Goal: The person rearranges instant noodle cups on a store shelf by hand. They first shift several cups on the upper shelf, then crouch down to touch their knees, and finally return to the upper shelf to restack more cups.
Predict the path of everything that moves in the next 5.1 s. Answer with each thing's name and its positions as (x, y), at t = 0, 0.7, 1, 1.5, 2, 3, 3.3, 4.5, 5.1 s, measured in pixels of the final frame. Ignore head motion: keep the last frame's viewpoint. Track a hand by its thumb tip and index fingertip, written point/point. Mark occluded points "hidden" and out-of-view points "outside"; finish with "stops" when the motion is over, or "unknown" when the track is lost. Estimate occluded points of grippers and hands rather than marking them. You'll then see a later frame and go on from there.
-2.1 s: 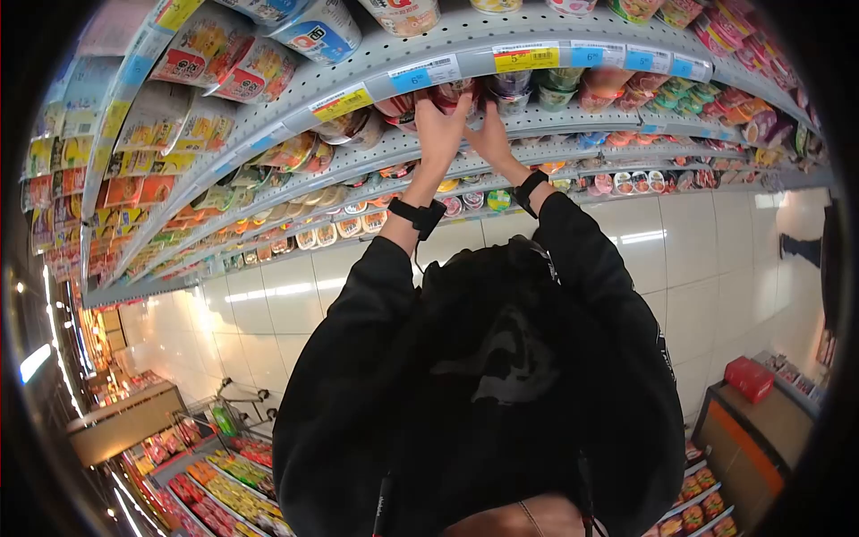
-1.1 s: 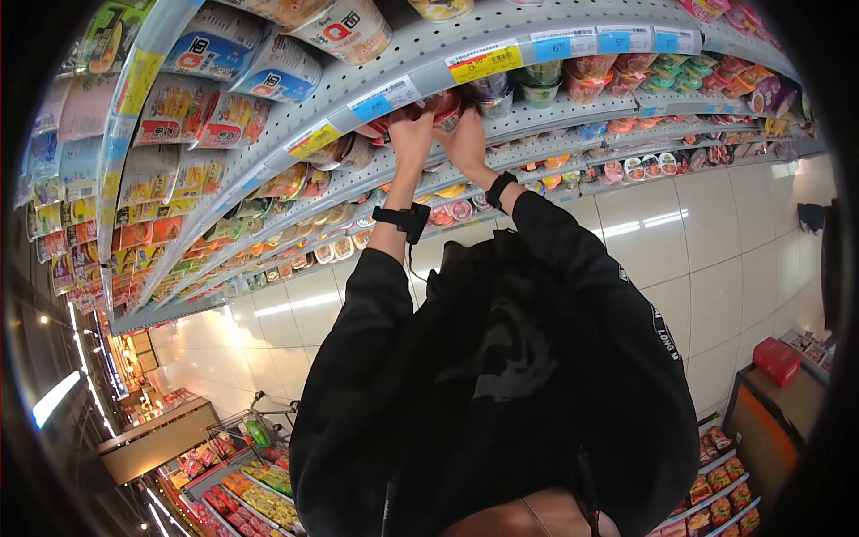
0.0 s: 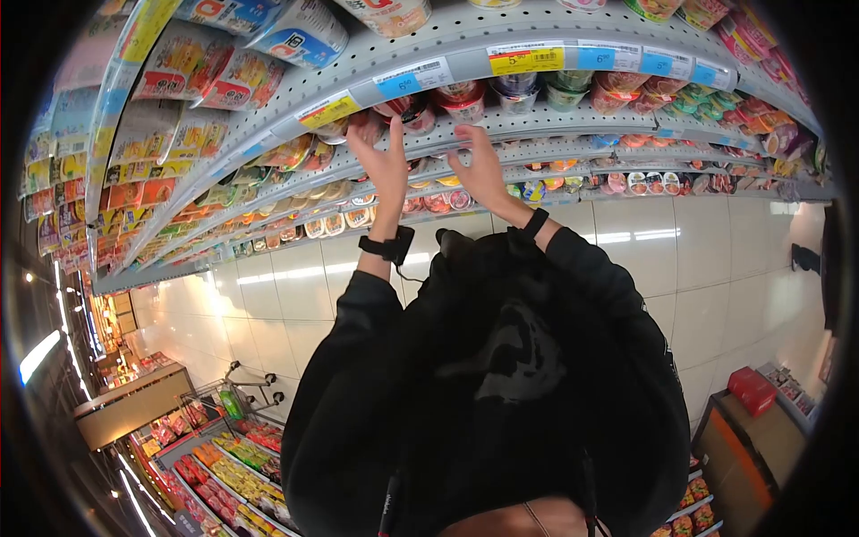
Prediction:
left hand: (397, 119)/(366, 119) (398, 102)/(379, 98) (397, 106)/(379, 103) (403, 104)/(384, 94) (406, 109)/(383, 101) (404, 116)/(385, 107) (408, 104)/(379, 93) stops
right hand: (446, 158)/(460, 127) (396, 132)/(423, 113) (399, 133)/(424, 109) (402, 138)/(427, 108) (402, 138)/(423, 117) (398, 131)/(424, 117) stops

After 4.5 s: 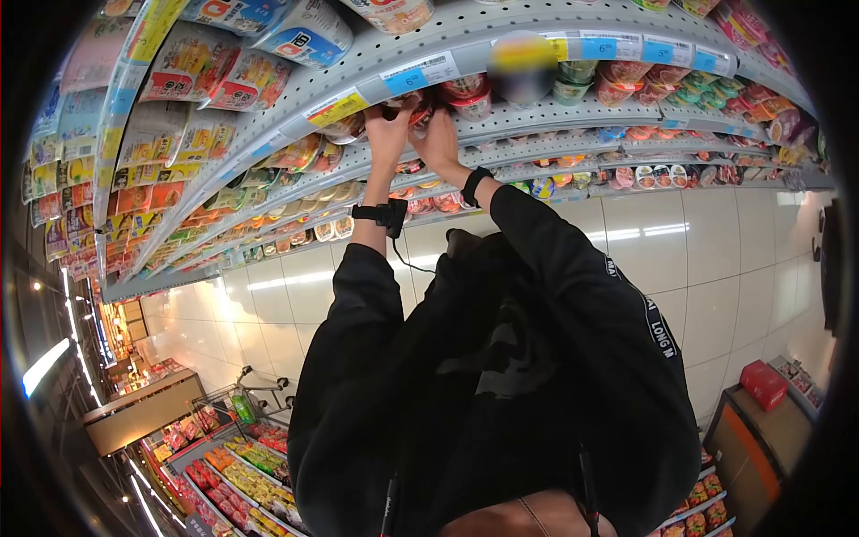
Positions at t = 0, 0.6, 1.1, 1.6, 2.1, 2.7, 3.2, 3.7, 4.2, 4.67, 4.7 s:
left hand: (416, 99)/(390, 88) (413, 99)/(391, 91) (414, 97)/(397, 93) (414, 98)/(397, 91) (413, 124)/(384, 121) (471, 92)/(442, 80) (481, 91)/(437, 76) (344, 146)/(316, 147) (339, 152)/(317, 138) (338, 150)/(311, 130) (337, 148)/(310, 129)
right hand: (409, 131)/(430, 112) (410, 127)/(435, 110) (409, 126)/(433, 113) (414, 128)/(433, 115) (486, 134)/(501, 113) (452, 110)/(483, 96) (459, 109)/(484, 91) (469, 147)/(473, 122) (381, 172)/(386, 146) (360, 165)/(384, 129) (358, 164)/(385, 127)

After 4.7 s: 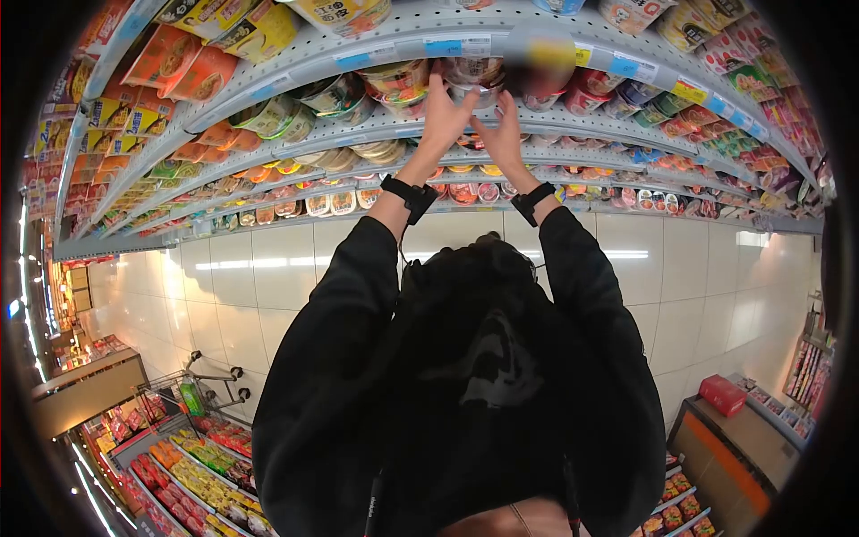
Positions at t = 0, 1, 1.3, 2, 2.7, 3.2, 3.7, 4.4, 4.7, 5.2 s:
left hand: (478, 91)/(440, 61) (463, 54)/(445, 48) (466, 55)/(450, 48) (459, 75)/(450, 68) (465, 69)/(448, 58) (451, 68)/(447, 61) (445, 60)/(455, 63) (452, 103)/(446, 90) (420, 109)/(422, 96) (463, 83)/(451, 59)
right hand: (468, 117)/(505, 91) (485, 85)/(508, 69) (481, 88)/(513, 69) (476, 94)/(513, 68) (462, 97)/(515, 61) (469, 100)/(514, 64) (470, 107)/(513, 73) (482, 120)/(512, 87) (491, 130)/(512, 100) (486, 112)/(515, 75)

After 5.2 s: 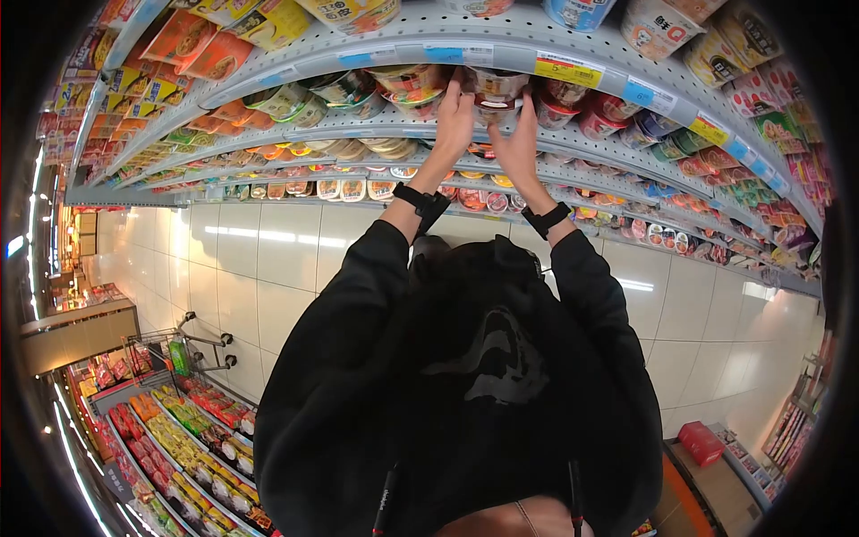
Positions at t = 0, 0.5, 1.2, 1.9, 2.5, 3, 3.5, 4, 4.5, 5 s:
left hand: (470, 92)/(463, 65) (470, 102)/(460, 79) (462, 117)/(459, 102) (395, 98)/(379, 80) (395, 102)/(382, 81) (425, 86)/(379, 62) (424, 83)/(393, 68) (400, 88)/(395, 75) (424, 84)/(389, 65) (397, 100)/(387, 79)
right hand: (492, 123)/(527, 90) (494, 120)/(531, 89) (496, 135)/(523, 109) (416, 116)/(441, 84) (414, 118)/(443, 83) (424, 123)/(453, 90) (424, 124)/(447, 91) (421, 122)/(449, 88) (421, 129)/(443, 92) (411, 101)/(452, 69)

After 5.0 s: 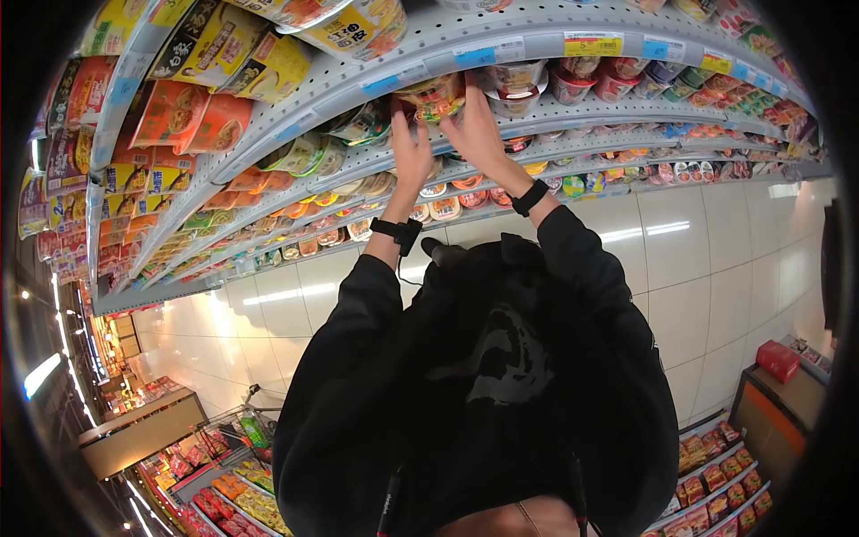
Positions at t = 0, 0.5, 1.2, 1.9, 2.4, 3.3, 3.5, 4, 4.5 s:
left hand: (422, 120)/(403, 101) (406, 111)/(399, 99) (409, 113)/(400, 95) (404, 122)/(391, 98) (412, 127)/(400, 107) (413, 117)/(390, 91) (413, 118)/(393, 92) (421, 126)/(399, 94) (424, 116)/(399, 93)
right hand: (439, 116)/(468, 72) (424, 114)/(460, 64) (447, 123)/(469, 82) (451, 138)/(466, 95) (454, 125)/(462, 82) (445, 115)/(459, 72) (449, 124)/(461, 80) (454, 132)/(465, 89) (453, 127)/(467, 85)

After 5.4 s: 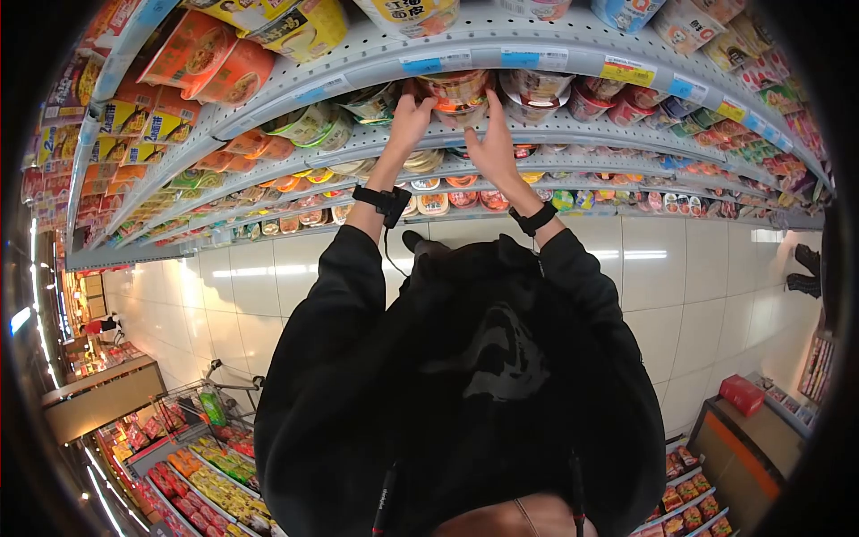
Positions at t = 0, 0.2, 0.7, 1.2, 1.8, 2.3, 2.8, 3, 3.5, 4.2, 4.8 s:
left hand: (433, 97)/(428, 88) (441, 101)/(430, 81) (371, 134)/(347, 122) (369, 125)/(348, 99) (356, 137)/(342, 105) (361, 128)/(338, 100) (362, 119)/(346, 99) (365, 117)/(348, 99) (365, 120)/(350, 104) (364, 121)/(344, 97) (356, 123)/(343, 98)
right hand: (470, 129)/(491, 92) (469, 127)/(492, 89) (430, 167)/(433, 124) (394, 137)/(413, 100) (383, 131)/(414, 98) (384, 129)/(409, 97) (391, 139)/(410, 103) (392, 139)/(411, 105) (387, 132)/(408, 93) (384, 141)/(408, 104) (385, 145)/(409, 105)

